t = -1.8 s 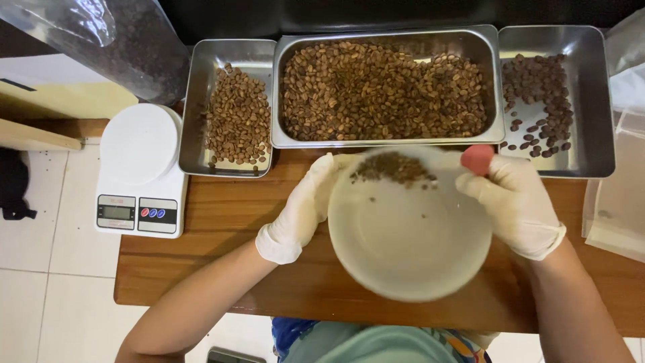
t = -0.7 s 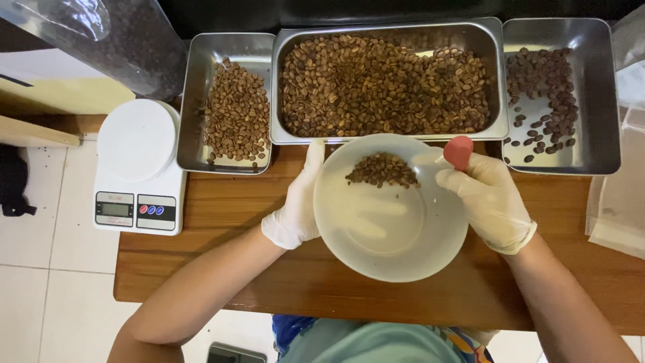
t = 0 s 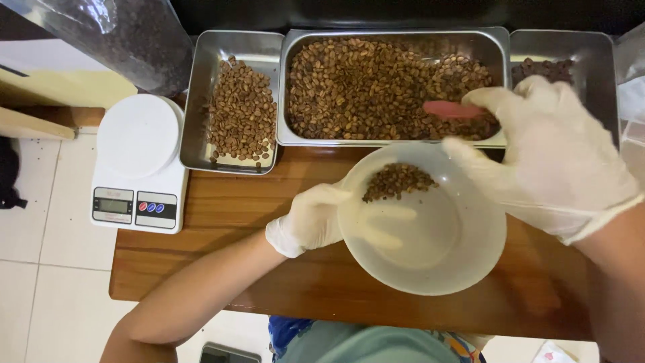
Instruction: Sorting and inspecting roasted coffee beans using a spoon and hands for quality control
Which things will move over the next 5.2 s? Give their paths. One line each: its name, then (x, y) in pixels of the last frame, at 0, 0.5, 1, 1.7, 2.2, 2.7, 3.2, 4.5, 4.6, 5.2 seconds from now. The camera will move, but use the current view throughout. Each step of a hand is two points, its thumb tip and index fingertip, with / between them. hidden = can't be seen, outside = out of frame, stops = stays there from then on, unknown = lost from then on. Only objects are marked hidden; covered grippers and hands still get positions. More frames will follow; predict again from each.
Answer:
small red spoon: (453, 110) (423, 181) (411, 210) (405, 192) (394, 193) (497, 131) (611, 56) (389, 222) (389, 216) (416, 215)
left hand: (354, 195)/(395, 159) (362, 181)/(399, 165) (367, 185)/(401, 169) (371, 192)/(402, 172) (365, 189)/(397, 169) (373, 187)/(407, 164) (367, 186)/(397, 171) (369, 189)/(400, 170) stops
right hand: (451, 150)/(469, 103) (464, 192)/(463, 190) (447, 219)/(434, 209) (440, 188)/(452, 205) (439, 195)/(435, 197) (530, 148)/(502, 152) (624, 64)/(636, 66) (422, 226)/(388, 206) (412, 228)/(394, 203) (464, 230)/(446, 217)

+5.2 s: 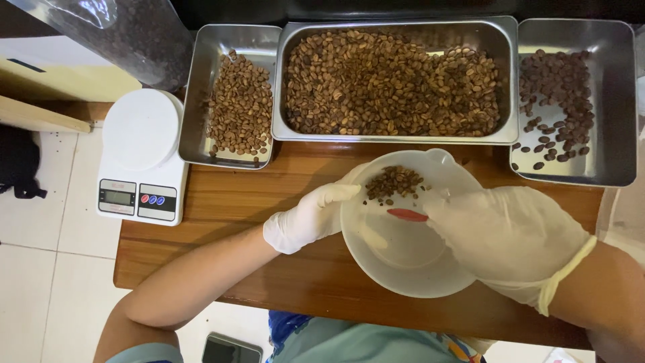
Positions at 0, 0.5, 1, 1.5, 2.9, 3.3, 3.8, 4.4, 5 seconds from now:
small red spoon: (409, 215) (408, 200) (397, 189) (386, 188) (494, 122) (402, 215) (388, 205) (404, 182) (401, 176)
left hand: (357, 190)/(391, 167) (371, 182)/(398, 178) (360, 190)/(395, 165) (362, 194)/(410, 160) (363, 186)/(401, 166) (363, 184)/(391, 170) (364, 196)/(394, 167) stops
right hand: (457, 231)/(439, 217) (443, 219)/(438, 193) (431, 182)/(455, 200) (437, 190)/(430, 190) (572, 165)/(588, 173) (454, 214)/(436, 200) (406, 215)/(408, 205) (453, 186)/(449, 188) (467, 185)/(448, 174)

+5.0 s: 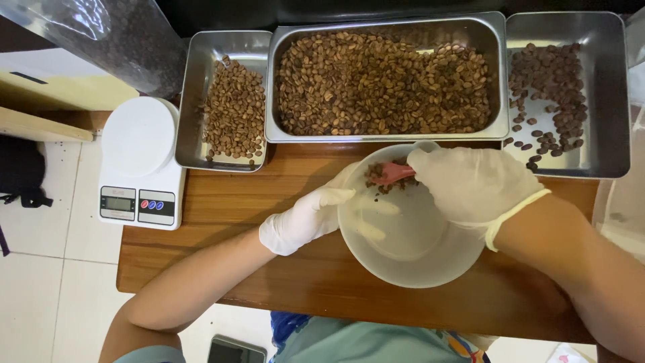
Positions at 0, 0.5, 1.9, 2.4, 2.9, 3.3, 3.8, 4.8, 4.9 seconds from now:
small red spoon: (394, 172) (447, 154) (408, 196) (390, 189) (389, 185) (395, 180) (501, 130) (444, 184) (426, 200)
left hand: (351, 194)/(384, 165) (354, 191)/(386, 166) (356, 195)/(387, 164) (355, 197)/(390, 163) (355, 194)/(389, 159) (354, 199)/(385, 169) (364, 199)/(409, 154) (360, 199)/(388, 163) (360, 200)/(388, 164)
right hand: (459, 180)/(440, 169) (507, 149)/(486, 152) (450, 206)/(421, 182) (438, 200)/(434, 204) (435, 192)/(429, 180) (453, 191)/(444, 187) (543, 134)/(544, 149) (517, 202)/(521, 214) (496, 213)/(499, 229)

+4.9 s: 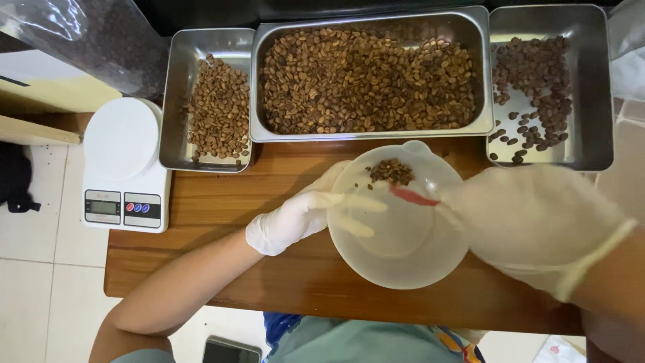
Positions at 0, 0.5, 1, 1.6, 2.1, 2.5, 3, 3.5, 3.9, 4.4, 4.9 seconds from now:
translucent white plastic bowl: (400, 216) (397, 218) (396, 217) (383, 220) (372, 209) (387, 214) (391, 221) (392, 221) (385, 221) (383, 222) (390, 226)
small red spoon: (413, 197) (401, 192) (398, 189) (238, 84) (374, 87) (407, 189) (425, 176) (426, 180) (403, 185) (397, 188) (399, 198)
left hand: (345, 198)/(375, 161) (343, 199)/(375, 162) (341, 197)/(380, 162) (329, 203)/(362, 156) (314, 204)/(354, 153) (343, 201)/(346, 166) (335, 193)/(351, 164) (330, 215)/(357, 158) (328, 220)/(351, 160) (330, 226)/(352, 165) (334, 219)/(356, 166)
right hand: (482, 208)/(485, 224) (441, 204)/(429, 166) (457, 205)/(435, 181) (280, 93)/(312, 116) (406, 124)/(407, 101) (451, 193)/(460, 208) (467, 178)/(463, 182) (441, 169)/(455, 203) (403, 179)/(437, 220) (430, 197)/(437, 219) (427, 205)/(434, 218)

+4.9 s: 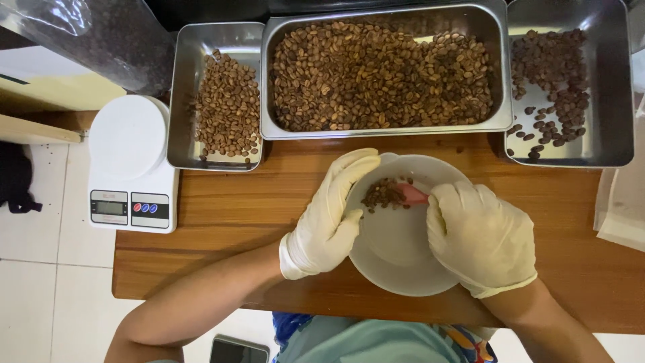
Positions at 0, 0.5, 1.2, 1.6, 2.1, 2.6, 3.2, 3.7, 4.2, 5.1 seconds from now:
translucent white plastic bowl: (410, 224) (414, 225) (409, 231) (411, 238) (410, 235) (406, 231) (393, 226) (406, 221) (414, 217) (406, 213)
small red spoon: (413, 195) (429, 187) (411, 208) (401, 207) (397, 208) (399, 205) (293, 102) (448, 92) (576, 84) (430, 166)
left hand: (351, 217)/(374, 162) (355, 213)/(379, 156) (358, 210)/(378, 161) (350, 229)/(382, 169) (352, 221)/(380, 166) (342, 218)/(374, 156) (338, 215)/(368, 156) (347, 199)/(372, 144) (363, 178)/(375, 137) (357, 173)/(373, 135)
right hand: (442, 202)/(450, 215) (467, 193)/(469, 209) (444, 207)/(453, 224) (438, 209)/(441, 224) (436, 208)/(429, 215) (441, 196)/(423, 200) (331, 80)/(320, 92) unknown

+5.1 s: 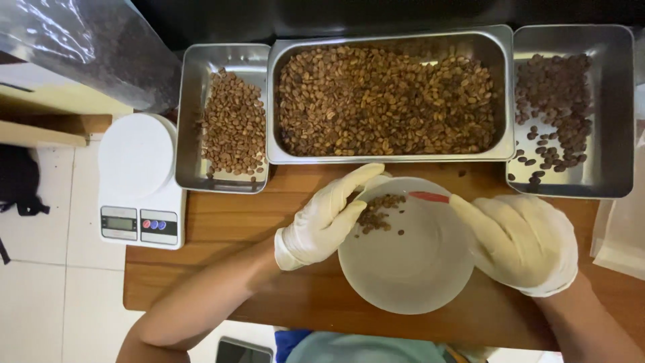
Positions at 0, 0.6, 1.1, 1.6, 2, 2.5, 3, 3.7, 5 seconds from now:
translucent white plastic bowl: (406, 245) (401, 252) (405, 258) (403, 258) (401, 257) (406, 260) stops
small red spoon: (430, 197) (409, 197) (408, 208) (375, 233) (409, 246) (429, 248) (420, 259) (406, 218) (617, 86)
left hand: (359, 203)/(376, 167) (357, 207)/(373, 173) (356, 217)/(379, 181) (353, 214)/(375, 182) (353, 211)/(371, 179) (356, 212)/(374, 181) stops
right hand: (474, 211)/(452, 197) (461, 212)/(436, 201) (434, 221)/(445, 223) (409, 232)/(410, 235) (461, 235)/(462, 256) (501, 246)/(482, 258) (474, 249)/(480, 259) (461, 217)/(469, 231) outside

